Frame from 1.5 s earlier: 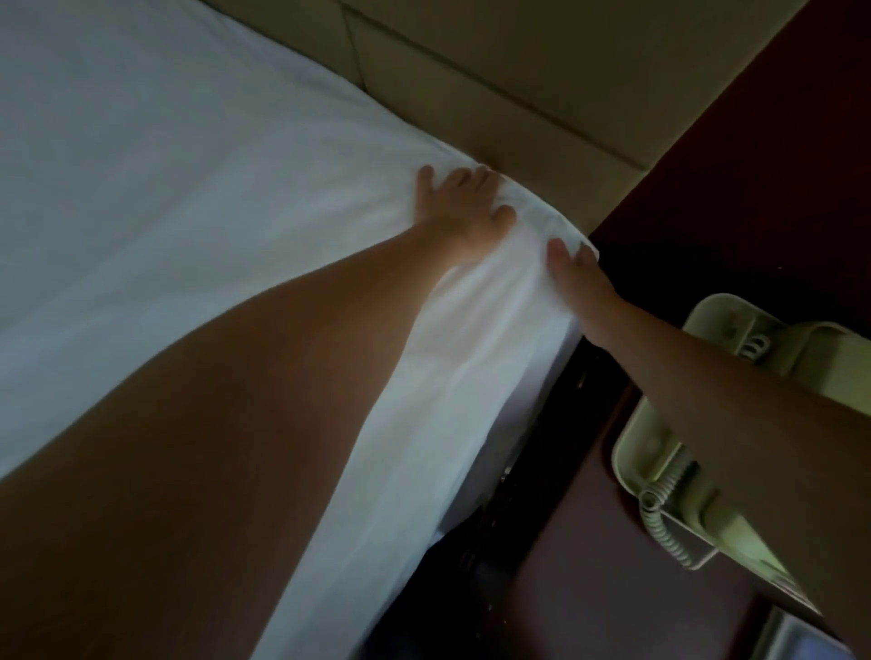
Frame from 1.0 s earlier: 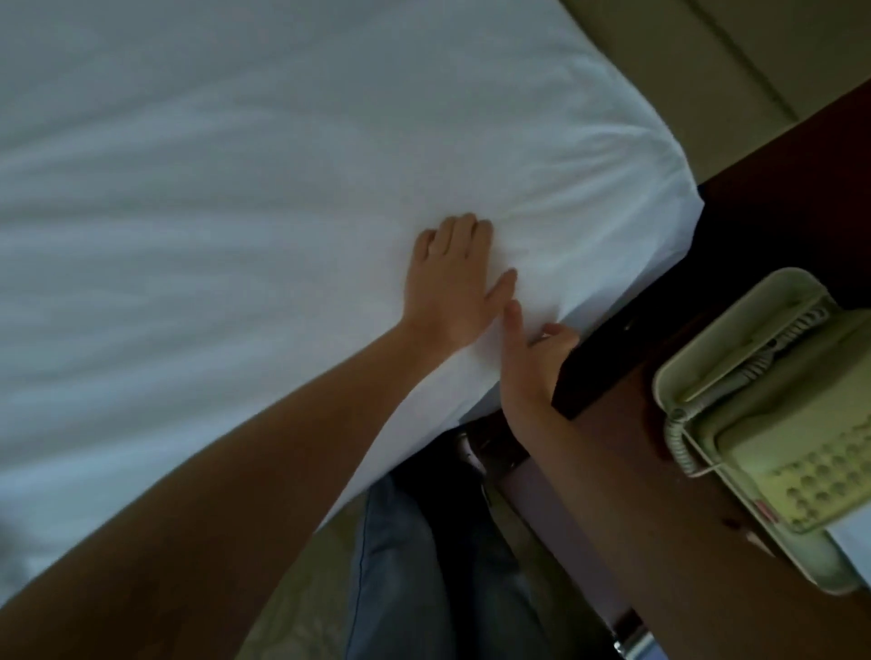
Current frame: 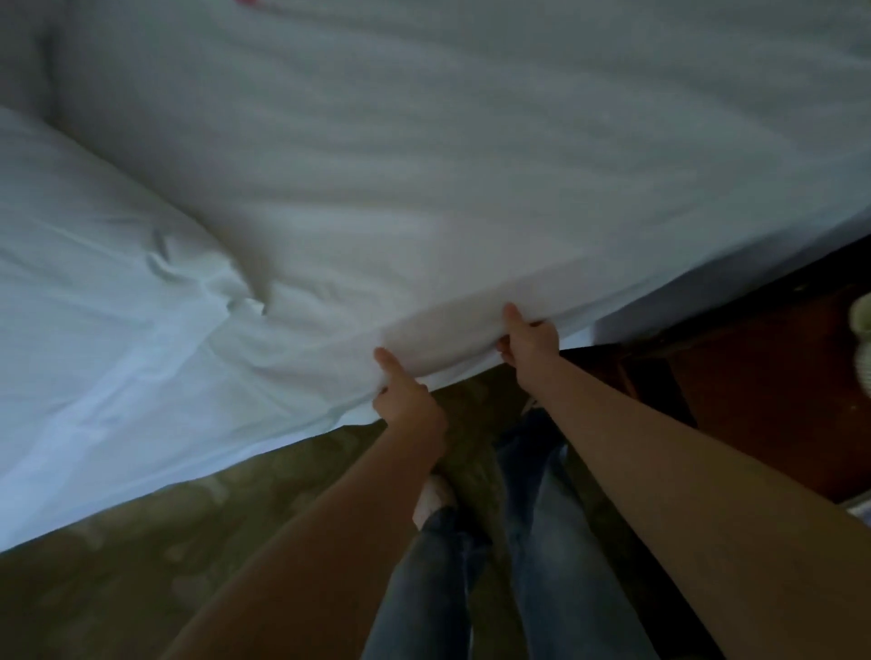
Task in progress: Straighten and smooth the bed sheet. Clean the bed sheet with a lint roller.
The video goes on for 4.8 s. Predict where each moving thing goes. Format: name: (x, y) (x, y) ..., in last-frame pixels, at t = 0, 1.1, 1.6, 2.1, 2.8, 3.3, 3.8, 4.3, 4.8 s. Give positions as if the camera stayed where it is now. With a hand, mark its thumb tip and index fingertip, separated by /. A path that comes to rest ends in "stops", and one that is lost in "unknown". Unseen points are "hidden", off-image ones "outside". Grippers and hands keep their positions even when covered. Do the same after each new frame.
white bed sheet: (476, 177) (460, 177) (469, 125) (453, 125) (457, 125) (438, 97) (429, 165) stops
left hand: (383, 344)/(403, 374) (275, 427)/(315, 438) (296, 247)/(300, 234) (398, 163)/(392, 148) outside outside outside outside outside
right hand: (505, 304)/(512, 315) (457, 348)/(457, 377) (319, 246)/(321, 214) (477, 154)/(483, 141) (550, 6)/outside outside outside outside outside

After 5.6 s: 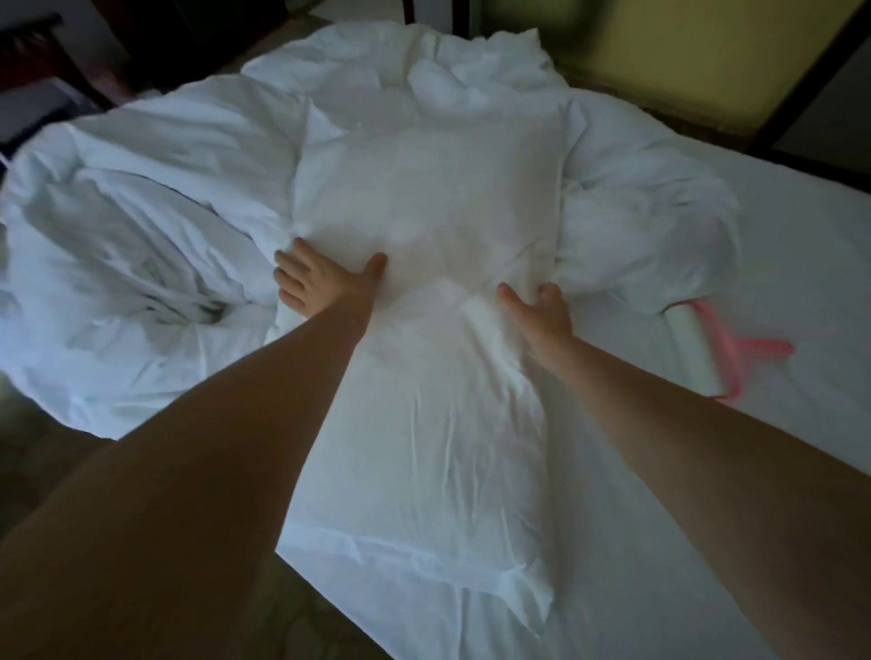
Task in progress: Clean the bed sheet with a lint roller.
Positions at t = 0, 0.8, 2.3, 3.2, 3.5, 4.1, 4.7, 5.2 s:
white pillow: (429, 333) (434, 328) outside outside outside outside outside outside
left hand: (381, 256)/(297, 245) (383, 229)/(355, 249) outside outside outside outside outside outside
right hand: (498, 285)/(539, 289) (525, 278)/(517, 285) outside outside outside outside outside outside

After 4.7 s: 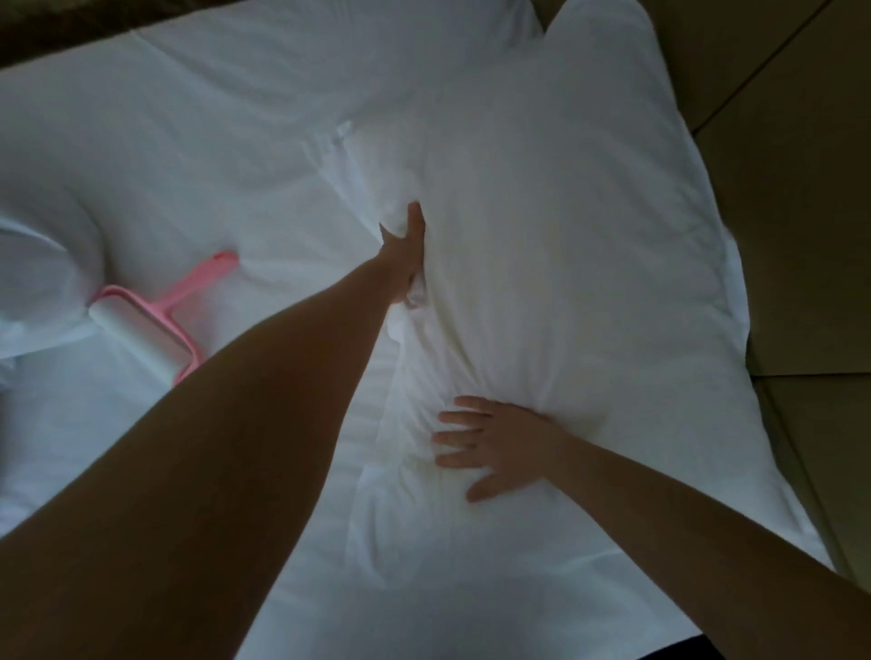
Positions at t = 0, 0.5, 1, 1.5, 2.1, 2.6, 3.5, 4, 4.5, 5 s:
white pillow: (551, 313) (547, 314) (543, 320) (536, 312) (525, 301) stops
pink lint roller: (154, 323) (154, 323) (154, 323) (154, 323) (154, 323) (154, 323) (186, 343) (165, 342) (132, 219) (180, 262)
left hand: (414, 201)/(397, 224) (496, 262)/(492, 216) (530, 283)/(537, 239) (460, 294)/(463, 252) (159, 394)/(165, 377) (139, 382)/(144, 381) (127, 344)/(131, 343) (202, 365)/(213, 371) (129, 284)/(122, 240) (158, 304)/(165, 291)
right hand: (462, 494)/(438, 452) (480, 320)/(503, 260) (563, 264)/(598, 217) (513, 268)/(529, 226) (185, 385)/(200, 350) (157, 371)/(199, 326) (212, 370)/(233, 364) (192, 372)/(196, 366) (253, 312)/(265, 276) (287, 311)/(295, 279)

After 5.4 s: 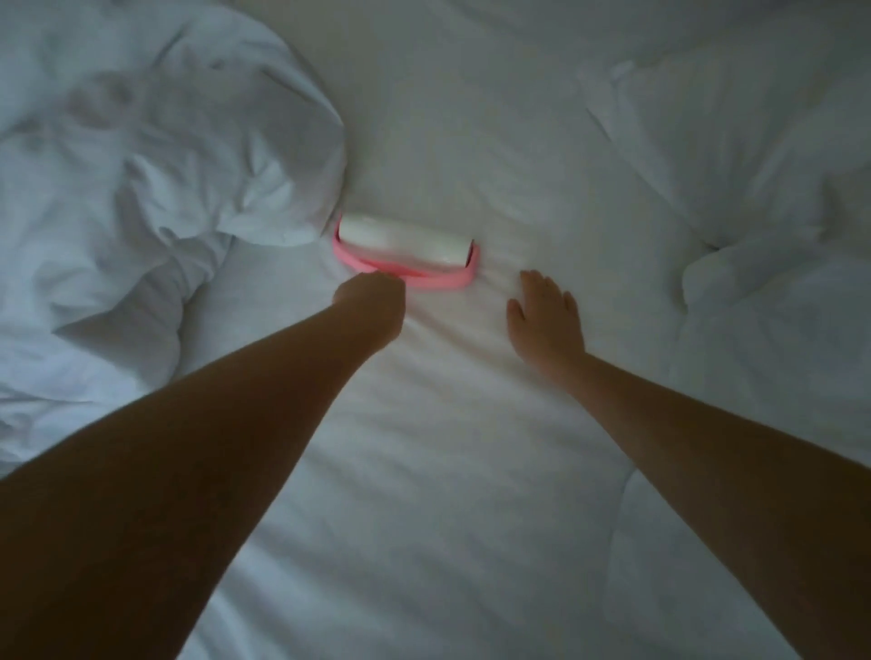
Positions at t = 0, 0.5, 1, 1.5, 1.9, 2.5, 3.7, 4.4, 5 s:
pink lint roller: (404, 254) (407, 231) (457, 261) (495, 115) (495, 42) (483, 70) (519, 86) (570, 17) (475, 161)
left hand: (378, 295)/(380, 286) (380, 216)/(397, 237) (456, 302)/(454, 251) (499, 136)/(490, 98) (495, 62)/(491, 28) (476, 93)/(477, 52) (493, 112)/(515, 69) (547, 36)/outside (452, 202)/(465, 151)
right hand: (515, 299)/(526, 267) (556, 240)/(563, 212) (514, 249)/(505, 242) (578, 206)/(595, 177) (515, 178)/(561, 135) (508, 192)/(553, 149) (507, 192)/(554, 151) (508, 191)/(555, 149) (508, 264)/(563, 179)

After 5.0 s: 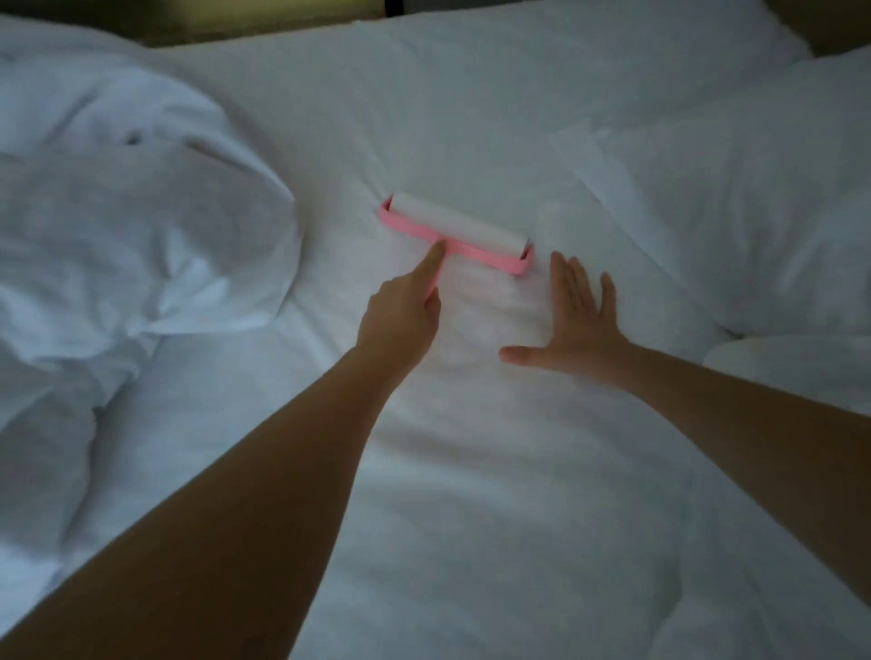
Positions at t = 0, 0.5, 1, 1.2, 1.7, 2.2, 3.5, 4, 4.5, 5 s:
pink lint roller: (455, 235) (370, 428) (377, 413) (384, 393) (365, 485) (339, 623) outside outside outside (336, 429)
left hand: (428, 285)/(442, 227) (333, 490)/(362, 415) (369, 454)/(370, 399) (381, 436)/(374, 366) (371, 562)/(348, 481) outside/(318, 615) outside outside outside (322, 496)/(315, 428)
right hand: (497, 353)/(555, 254) (413, 519)/(396, 490) (357, 442)/(327, 474) (354, 414)/(335, 448) (339, 546)/(336, 589) outside outside outside outside (313, 482)/(301, 526)

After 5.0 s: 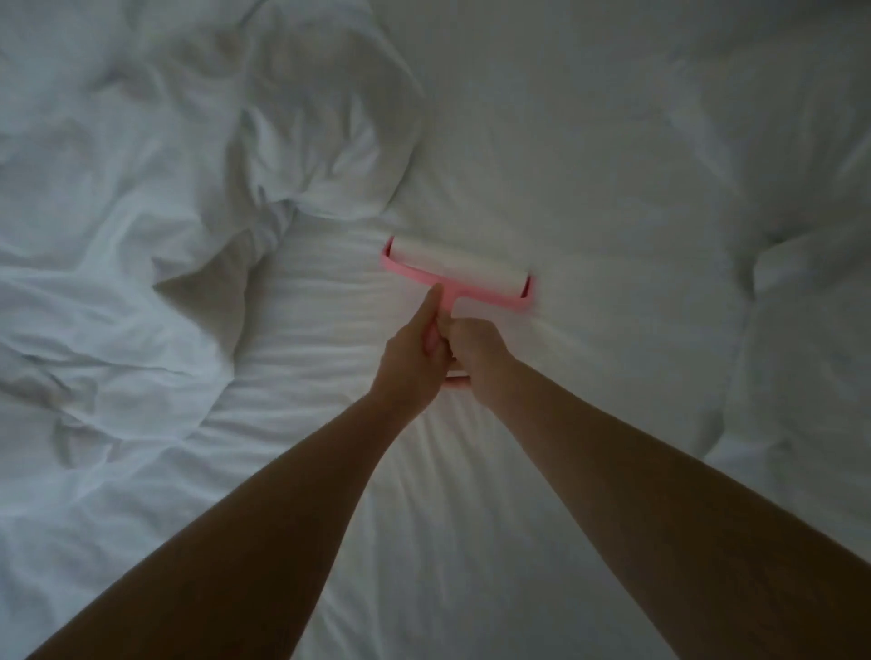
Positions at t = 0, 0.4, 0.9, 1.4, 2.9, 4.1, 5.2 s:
pink lint roller: (456, 275) (505, 149) (530, 126) (511, 204) (610, 162) (603, 265) (666, 344)
left hand: (442, 326)/(436, 277) (496, 194)/(483, 154) (524, 173)/(509, 132) (500, 251)/(485, 206) (601, 189)/(590, 156) (590, 293)/(583, 251) (644, 339)/(657, 306)
right hand: (432, 318)/(427, 345) (522, 218)/(521, 222) (538, 265)/(552, 237) (593, 284)/(604, 263) (698, 249)/(714, 207) (689, 311)/(716, 256) (739, 368)/(772, 305)

